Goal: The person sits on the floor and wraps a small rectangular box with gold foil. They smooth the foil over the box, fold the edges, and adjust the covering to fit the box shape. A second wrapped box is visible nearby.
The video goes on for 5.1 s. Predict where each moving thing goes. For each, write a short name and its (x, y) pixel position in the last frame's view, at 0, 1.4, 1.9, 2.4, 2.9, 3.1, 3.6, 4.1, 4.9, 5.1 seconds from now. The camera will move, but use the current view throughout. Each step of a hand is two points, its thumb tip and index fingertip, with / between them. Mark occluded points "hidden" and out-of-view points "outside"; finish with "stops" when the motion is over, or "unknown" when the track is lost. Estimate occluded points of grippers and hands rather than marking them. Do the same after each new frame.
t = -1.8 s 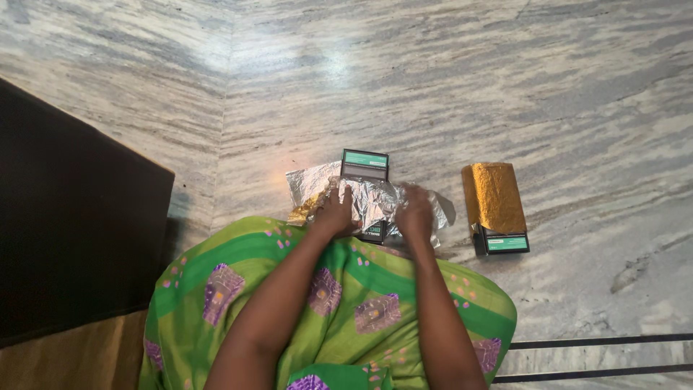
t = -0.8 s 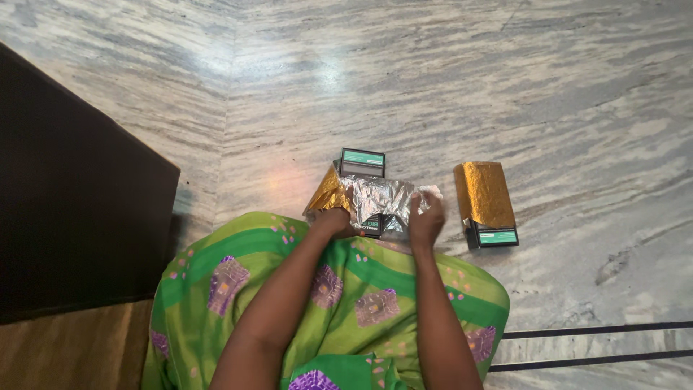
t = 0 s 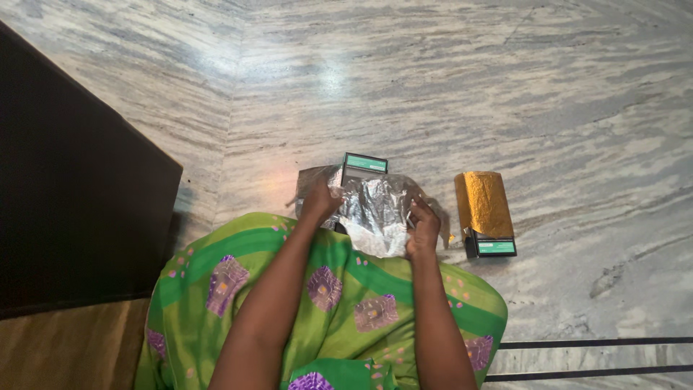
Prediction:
large gold and silver foil sheet: (379, 213) (499, 229) (495, 230) (459, 234) (437, 244) (438, 247) (414, 251) stops
small gold and silver foil sheet: (312, 180) (326, 192) (344, 195) (344, 190) (348, 187) (345, 186) (338, 180) stops
left hand: (343, 198)/(326, 175) (317, 209)/(294, 204) (341, 196)/(333, 191) (342, 203)/(335, 188) (338, 208)/(350, 195) (340, 206)/(346, 200) (368, 209)/(328, 181) (384, 226)/(344, 187) (376, 225)/(342, 184) (377, 226)/(347, 184)
right hand: (412, 207)/(413, 197) (502, 218)/(507, 212) (505, 215)/(502, 209) (454, 228)/(464, 214) (424, 249)/(424, 246) (413, 256)/(413, 254) (395, 223)/(402, 217) (381, 221)/(385, 220) (381, 215)/(383, 216) (374, 213)/(378, 211)

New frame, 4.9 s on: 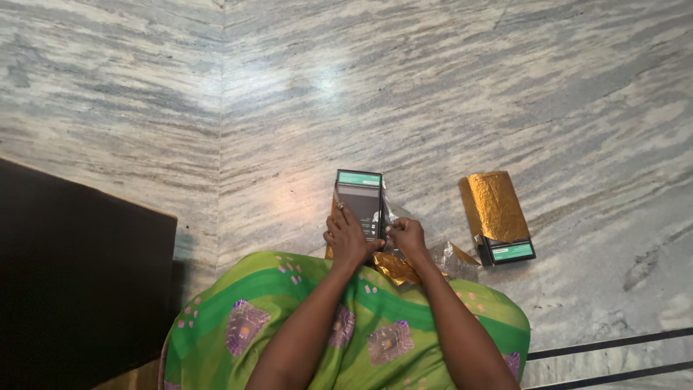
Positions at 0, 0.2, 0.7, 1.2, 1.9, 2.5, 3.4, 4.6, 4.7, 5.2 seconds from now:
small gold and silver foil sheet: (336, 212) (337, 209) (338, 204) (339, 202) (353, 200) (352, 199) (346, 198) (349, 197) stops
left hand: (383, 243)/(341, 206) (383, 243)/(346, 205) (344, 214)/(338, 198) (339, 213)/(338, 186) (358, 223)/(355, 204) (354, 224)/(354, 202) (364, 226)/(356, 187) (371, 237)/(361, 188) (368, 236)/(362, 188) (340, 207)/(319, 173)
right hand: (388, 228)/(390, 228) (381, 227)/(384, 224) (373, 232)/(378, 209) (368, 226)/(370, 207) (364, 225)/(361, 203) (372, 206)/(368, 194) (366, 211)/(363, 185) (380, 205)/(388, 192) (379, 206)/(386, 192) (374, 204)/(387, 190)

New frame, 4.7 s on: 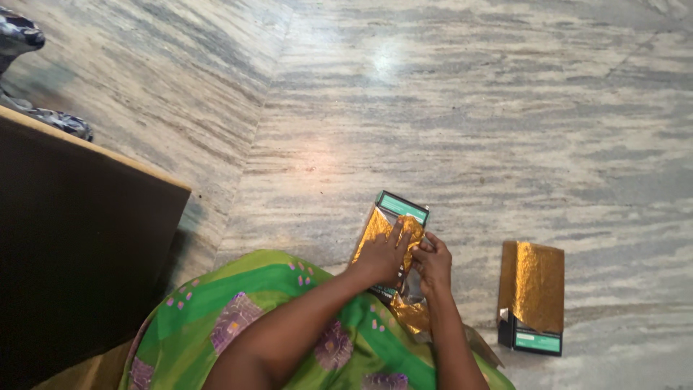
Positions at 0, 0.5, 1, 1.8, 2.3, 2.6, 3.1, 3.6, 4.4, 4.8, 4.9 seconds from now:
black and green box: (391, 245) (393, 251) stops
large gold and silver foil sheet: (437, 328) (437, 328) (437, 328) (437, 328) (455, 333) (455, 332) (504, 273) (443, 257) (434, 280) (429, 272) (433, 256)
small gold and silver foil sheet: (388, 231) (424, 303) (427, 300) (425, 311) (412, 372) (407, 379) (402, 350) (420, 328) (438, 335) (424, 385) (408, 367)
left hand: (397, 285)/(407, 229) (378, 244)/(368, 199) (390, 243)/(366, 236) (393, 251)/(402, 229) (397, 249)/(403, 228) (400, 248)/(403, 226) (402, 261)/(405, 229) (399, 267)/(405, 233) (394, 276)/(401, 221) (407, 246)/(404, 243) (405, 237)/(404, 237)
right hand: (415, 248)/(426, 234) (412, 247)/(430, 236) (408, 249)/(422, 237) (404, 253)/(409, 237) (416, 312)/(425, 278) (420, 347)/(420, 304) (519, 285)/(500, 273) (449, 270)/(450, 269) (425, 271)/(422, 267) (454, 262)/(442, 253) (460, 262)/(451, 251)

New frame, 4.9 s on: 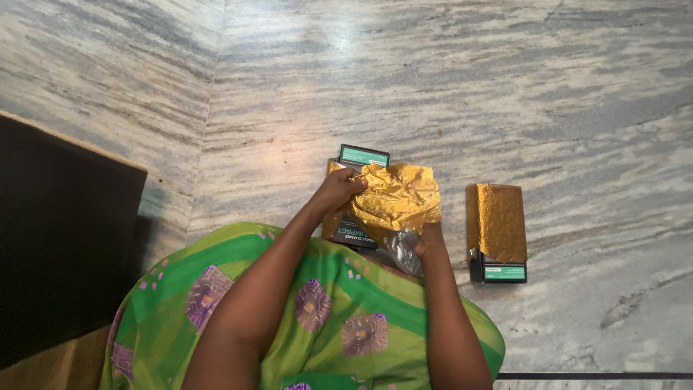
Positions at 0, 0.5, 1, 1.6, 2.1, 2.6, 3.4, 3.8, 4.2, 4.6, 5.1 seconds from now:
black and green box: (358, 196) (358, 196) (358, 196) (358, 196) (358, 196) (358, 196) (358, 196) (357, 197) (363, 193) (358, 188) (352, 181)
large gold and silver foil sheet: (397, 203) (398, 202) (414, 243) (407, 220) (393, 232) (386, 240) (395, 234) (394, 234) (393, 236) (395, 243) (355, 242)
small gold and silver foil sheet: (334, 211) (334, 211) (334, 211) (334, 211) (334, 211) (320, 198) (324, 211) (338, 204) (347, 205) (326, 196) hidden
left hand: (366, 183)/(366, 184) (374, 189)/(373, 179) (386, 255)/(398, 211) (379, 220)/(361, 167) (372, 214)/(369, 165) (316, 172)/(274, 152) (310, 196)/(303, 196) (342, 194)/(331, 190) (345, 199)/(352, 169) (360, 196)/(361, 165) (355, 173)/(362, 167)
right hand: (420, 200)/(412, 193) (413, 204)/(418, 193) (434, 195)/(440, 190) (443, 195)/(439, 174) (436, 203)/(426, 176) (408, 214)/(418, 172) (426, 215)/(434, 173) (429, 218)/(437, 176) (427, 217)/(451, 168) (412, 219)/(428, 169) (380, 187)/(379, 139)

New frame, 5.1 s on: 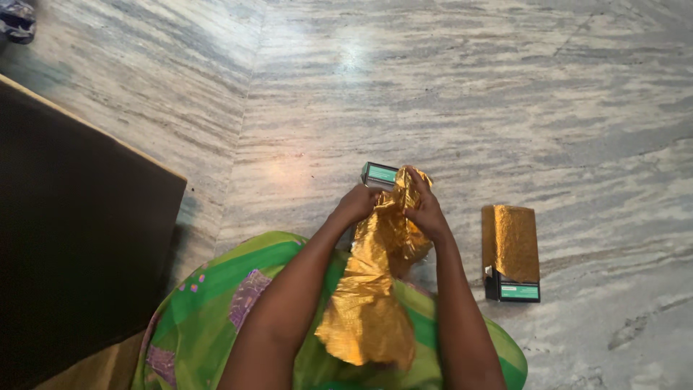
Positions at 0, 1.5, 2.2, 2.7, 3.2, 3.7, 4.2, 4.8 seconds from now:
black and green box: (379, 206) (394, 217) (393, 224) (402, 238) (408, 245) (413, 246) (413, 240) (385, 211)
large gold and silver foil sheet: (377, 265) (383, 246) (381, 241) (386, 260) (386, 268) (388, 271) (392, 265) (393, 225)
left hand: (379, 197)/(385, 191) (374, 199)/(364, 178) (388, 231)/(356, 194) (388, 246)/(362, 212) (388, 253)/(374, 219) (390, 250)/(392, 213) (391, 236)/(392, 209) (380, 209)/(370, 190)
right hand: (407, 213)/(408, 166) (383, 176)/(385, 165) (393, 159)/(393, 179) (399, 175)/(400, 193) (406, 202)/(400, 208) (415, 199)/(406, 215) (450, 198)/(424, 207) (400, 275)/(412, 241)

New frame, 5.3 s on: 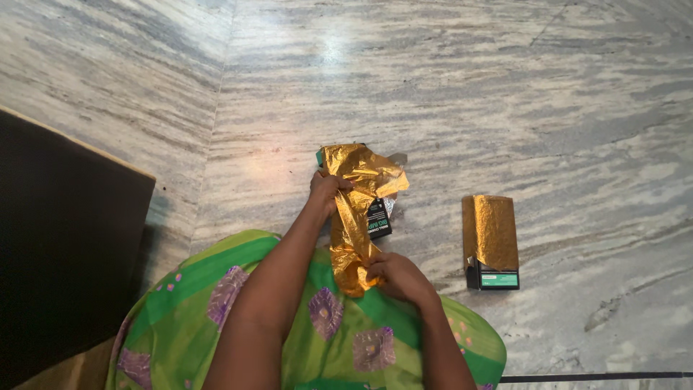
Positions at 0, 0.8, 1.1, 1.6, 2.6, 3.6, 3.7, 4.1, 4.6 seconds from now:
black and green box: (355, 193) (351, 192) (349, 194) (350, 197) (346, 199) stops
large gold and silver foil sheet: (358, 209) (359, 199) (357, 202) (359, 205) (355, 199) (350, 195) stops
left hand: (348, 181)/(336, 168) (342, 172)/(319, 173) (345, 188)/(309, 167) (342, 191)/(311, 165) (352, 233)/(347, 180) (341, 241)/(352, 207) stops
right hand: (379, 282)/(369, 276) (392, 279)/(385, 273) (391, 246)/(393, 239) (392, 243)/(395, 239) (364, 245)/(363, 217) (367, 218)/(368, 220) (372, 216)/(367, 222) (376, 221)/(393, 212) (375, 214)/(387, 210)

